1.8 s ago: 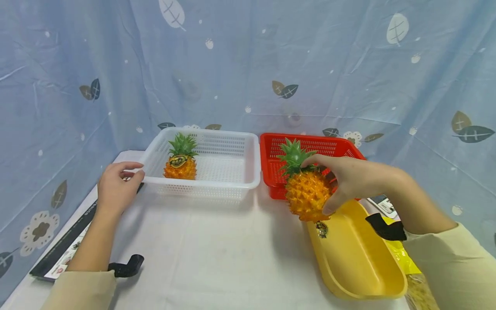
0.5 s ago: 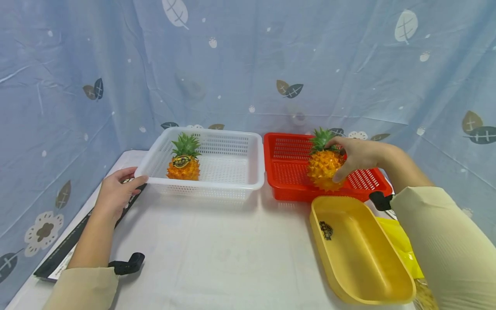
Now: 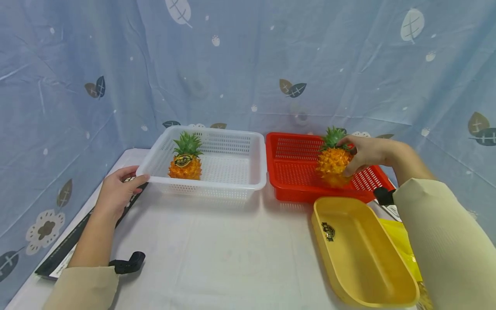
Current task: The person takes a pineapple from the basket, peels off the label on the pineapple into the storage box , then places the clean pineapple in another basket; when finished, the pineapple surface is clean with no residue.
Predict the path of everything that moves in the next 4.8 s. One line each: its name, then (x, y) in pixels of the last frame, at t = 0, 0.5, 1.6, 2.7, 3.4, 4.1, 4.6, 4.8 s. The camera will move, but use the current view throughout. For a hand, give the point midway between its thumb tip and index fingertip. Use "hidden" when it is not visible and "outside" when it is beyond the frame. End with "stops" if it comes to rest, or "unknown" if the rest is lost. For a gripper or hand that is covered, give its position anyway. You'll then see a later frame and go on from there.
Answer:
orange pineapple with green crown: (335, 162) (333, 162) (340, 173) (343, 175) stops
right hand: (342, 160) (342, 161) (349, 178) (358, 173) (353, 166) (322, 149) (305, 151) (298, 153)

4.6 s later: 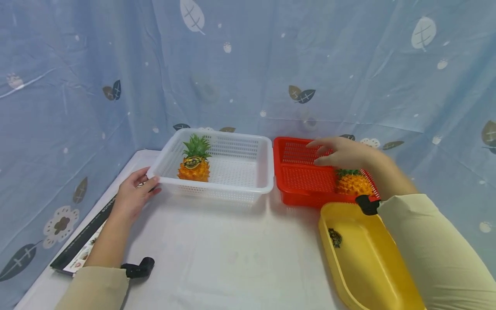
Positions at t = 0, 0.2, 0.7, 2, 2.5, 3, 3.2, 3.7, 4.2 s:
right hand: (313, 156) (306, 158) (283, 157) (214, 148) (210, 149) (202, 157) (198, 160) (191, 165) (192, 169)

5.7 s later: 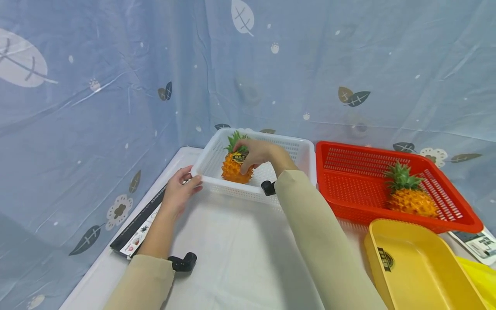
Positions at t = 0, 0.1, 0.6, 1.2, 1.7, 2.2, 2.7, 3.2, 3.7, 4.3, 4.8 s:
orange pineapple with green crown: (237, 164) (236, 163) (237, 155) (254, 156) (266, 168) (282, 184) (297, 202) (305, 229) (313, 259) (320, 283) (320, 283)
round black and gold label: (239, 157) (239, 155) (244, 146) (261, 148) (274, 161) (290, 178) (307, 199) (315, 228) (324, 260) (330, 285) (330, 285)
right hand: (237, 163) (237, 161) (240, 151) (255, 153) (268, 166) (284, 184) (298, 205) (306, 237) (315, 269) (322, 297) (321, 296)

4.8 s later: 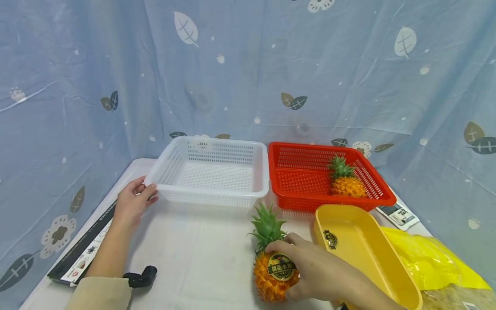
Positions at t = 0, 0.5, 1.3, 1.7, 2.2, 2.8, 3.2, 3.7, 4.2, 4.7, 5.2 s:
orange pineapple with green crown: (274, 268) (272, 268) (270, 266) (267, 269) (270, 267) (269, 263) (263, 249) stops
round black and gold label: (281, 267) (280, 265) (275, 259) (271, 262) (273, 261) (271, 258) (266, 243) (265, 240) stops
left hand: (150, 181) (150, 181) (186, 182) (235, 217) (264, 251) (261, 261) (256, 249) stops
right hand: (275, 279) (275, 278) (272, 269) (272, 274) (276, 265) (284, 256) (277, 241) (274, 234) stops

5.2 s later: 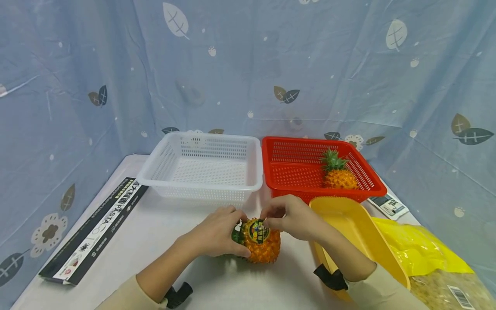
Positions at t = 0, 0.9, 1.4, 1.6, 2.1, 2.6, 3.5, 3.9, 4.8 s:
round black and gold label: (260, 231) (273, 225) (294, 224) (300, 223) (321, 222) (339, 227) (343, 232) stops
right hand: (265, 225) (280, 217) (299, 216) (306, 215) (327, 215) (345, 221) (350, 228) (350, 225) (344, 223)

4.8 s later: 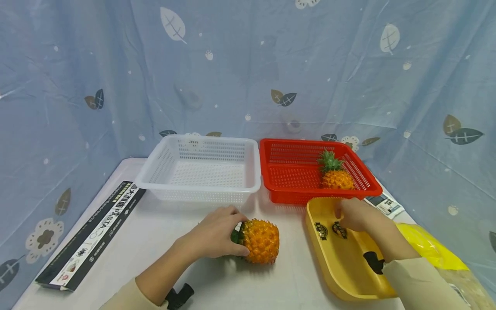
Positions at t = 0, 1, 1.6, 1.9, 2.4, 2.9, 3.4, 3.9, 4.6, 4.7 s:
orange pineapple with green crown: (256, 241) (256, 242) (256, 244) (256, 245) (252, 246) (251, 247) (254, 249) (259, 256) (274, 249) (278, 243)
left hand: (250, 239) (249, 240) (248, 233) (245, 232) (241, 233) (238, 235) (239, 235) (226, 216) (179, 182) (174, 181)
right hand: (342, 223) (267, 229) (271, 241) (272, 245) (258, 249) (252, 248) (257, 252) (264, 259) (282, 249) (286, 242)

